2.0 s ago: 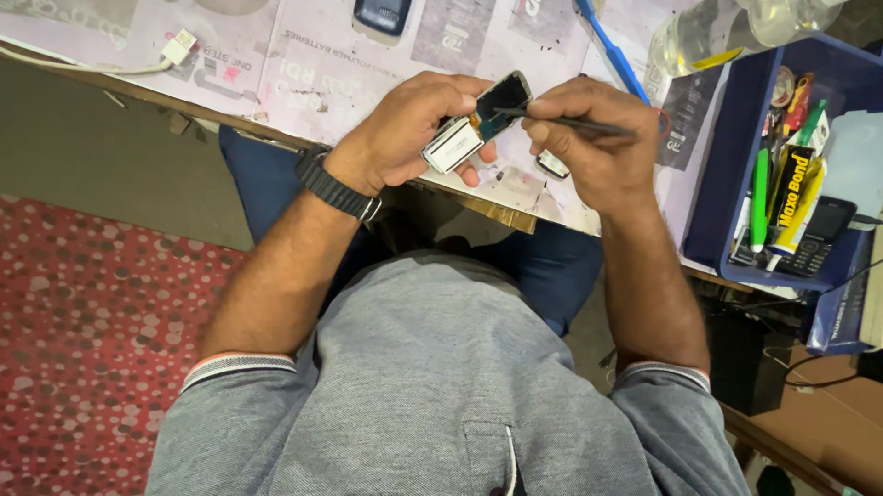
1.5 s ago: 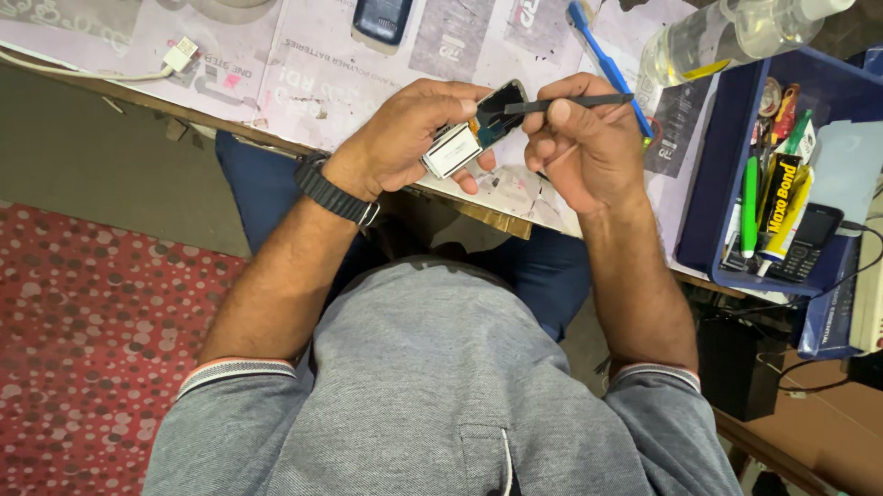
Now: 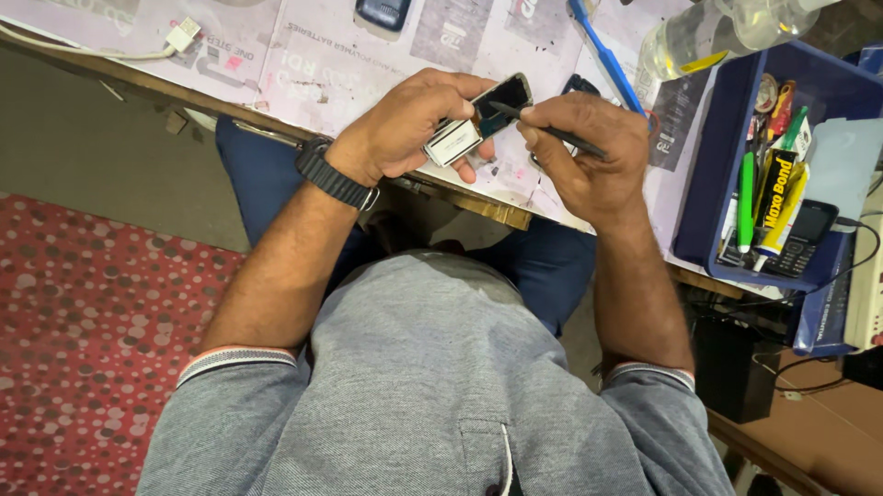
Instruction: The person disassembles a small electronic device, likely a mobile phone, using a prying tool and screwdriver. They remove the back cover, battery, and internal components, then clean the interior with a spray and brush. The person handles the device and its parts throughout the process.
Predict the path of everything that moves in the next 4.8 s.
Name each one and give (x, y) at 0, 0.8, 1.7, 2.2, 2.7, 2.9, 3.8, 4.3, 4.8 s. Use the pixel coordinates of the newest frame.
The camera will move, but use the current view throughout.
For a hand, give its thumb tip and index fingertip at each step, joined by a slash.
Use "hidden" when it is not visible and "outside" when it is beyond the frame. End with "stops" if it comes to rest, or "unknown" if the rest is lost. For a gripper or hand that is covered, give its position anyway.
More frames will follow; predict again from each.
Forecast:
phone circuit board with screen: (477, 120) (470, 127) (474, 116) (468, 93) (458, 84) (458, 75) (470, 77) (501, 86) (503, 89)
grey plastic phone inner frame: (480, 121) hidden (473, 113) (464, 92) (455, 83) (451, 74) (463, 76) (460, 61) (401, 38)
thin black prying tool: (552, 130) (531, 138) (585, 33) (631, 170) (603, 170) stops
left hand: (464, 107)/(512, 99) (466, 106)/(509, 100) (466, 100)/(504, 94) (452, 81)/(489, 59) (447, 78)/(470, 44) (452, 82)/(464, 33) (479, 82)/(469, 68) (455, 50)/(467, 54) (378, 24)/(396, 28)
right hand: (526, 127)/(530, 114) (507, 127)/(500, 110) (554, 55)/(545, 58) (623, 192)/(651, 151) (501, 155)/(542, 132) (431, 143)/(476, 93) (473, 108)/(487, 55) (501, 94)/(487, 70) (515, 91)/(491, 67)

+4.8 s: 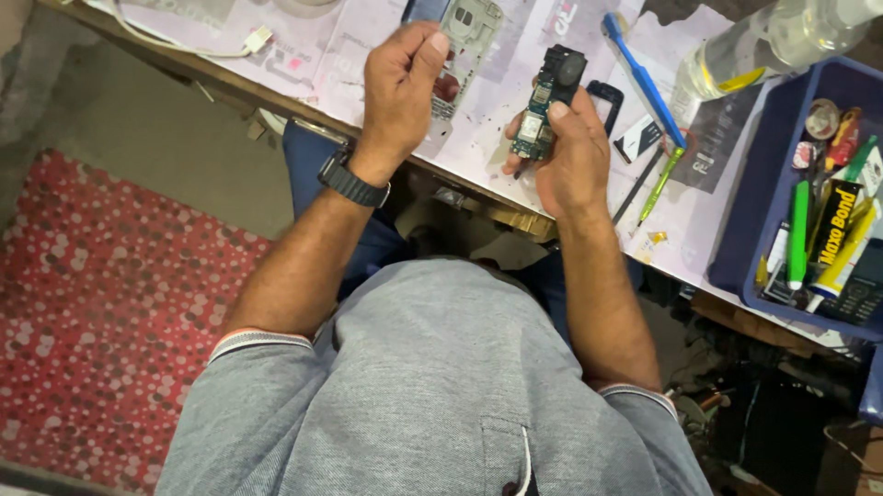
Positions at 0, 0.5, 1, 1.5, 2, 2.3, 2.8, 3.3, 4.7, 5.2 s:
phone circuit board with screen: (548, 102) (540, 104) (538, 106) (537, 107) (520, 102) (510, 99) (504, 93) stops
grey plastic phone inner frame: (459, 52) (437, 55) (452, 63) (455, 64) (470, 73) (472, 61) (462, 69) (535, 182) stops
left hand: (441, 37)/(457, 44) (424, 33)/(444, 23) (437, 40)/(448, 47) (443, 45)/(450, 52) (457, 58)/(456, 61) (458, 51)/(456, 35) (461, 67)/(453, 21) (451, 55)/(438, 38) (498, 252)/(487, 248) (500, 194)/(486, 194)
right hand: (559, 105)/(539, 83) (551, 108)/(537, 86) (546, 116)/(529, 94) (519, 132)/(530, 91) (511, 125)/(542, 70) (503, 125)/(522, 83) (503, 128)/(516, 98) (510, 126)/(520, 99) (541, 59)/(553, 52) (486, 275)/(490, 268)

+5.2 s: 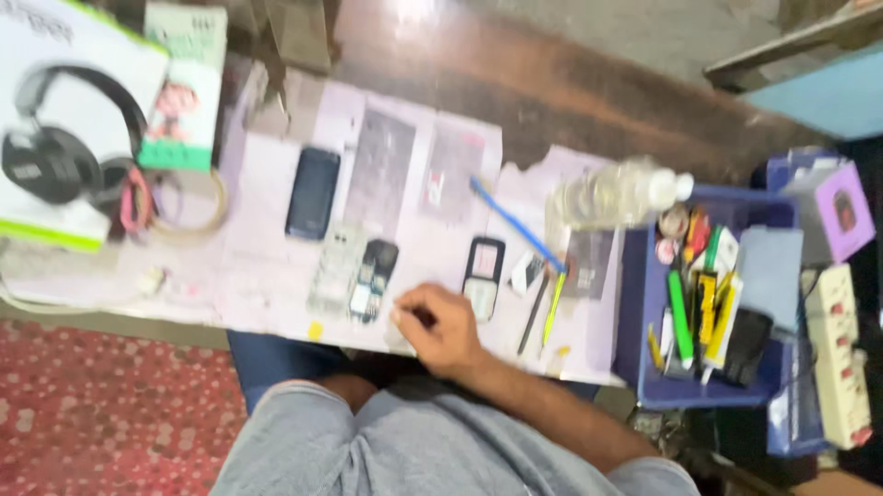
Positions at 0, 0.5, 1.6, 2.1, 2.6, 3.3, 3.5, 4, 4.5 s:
phone circuit board with screen: (371, 281) (371, 281) (371, 281) (371, 281) (470, 275) (473, 262) (474, 259) (475, 259) (478, 251)
left hand: (430, 196)/(416, 199) (436, 192)/(420, 199) (405, 279)/(383, 309) (421, 271)/(399, 295) (426, 274)/(403, 295) (446, 180)/(485, 184) (444, 183)/(487, 187) (424, 175)/(476, 193) (423, 156)/(494, 195)
right hand: (399, 315)/(401, 306) (421, 316)/(423, 305) (463, 273)/(470, 270) (453, 286)/(488, 215) (458, 278)/(505, 194) (452, 273)/(504, 197) (454, 269)/(501, 193) (476, 268)/(496, 168) (489, 253)/(506, 166)

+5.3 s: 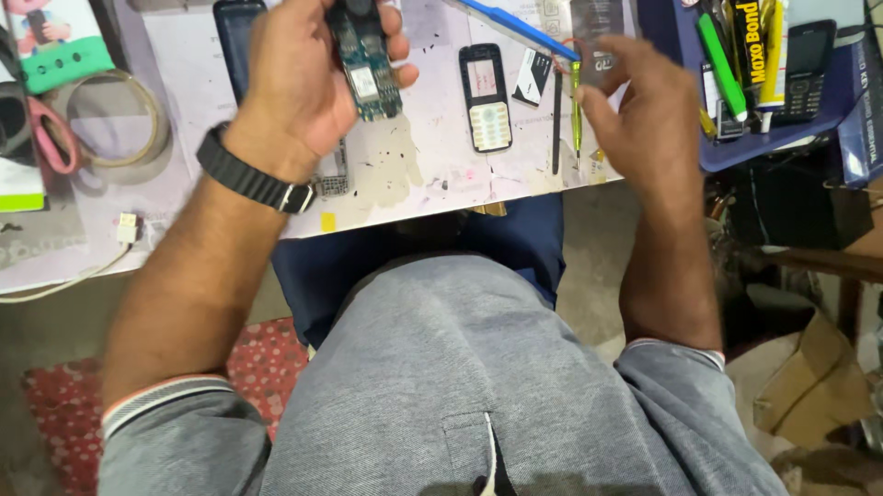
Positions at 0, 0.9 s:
phone circuit board with screen: (364, 55) (354, 35)
left hand: outside/(375, 4) outside
right hand: (576, 92)/(596, 38) (567, 80)/(576, 44)

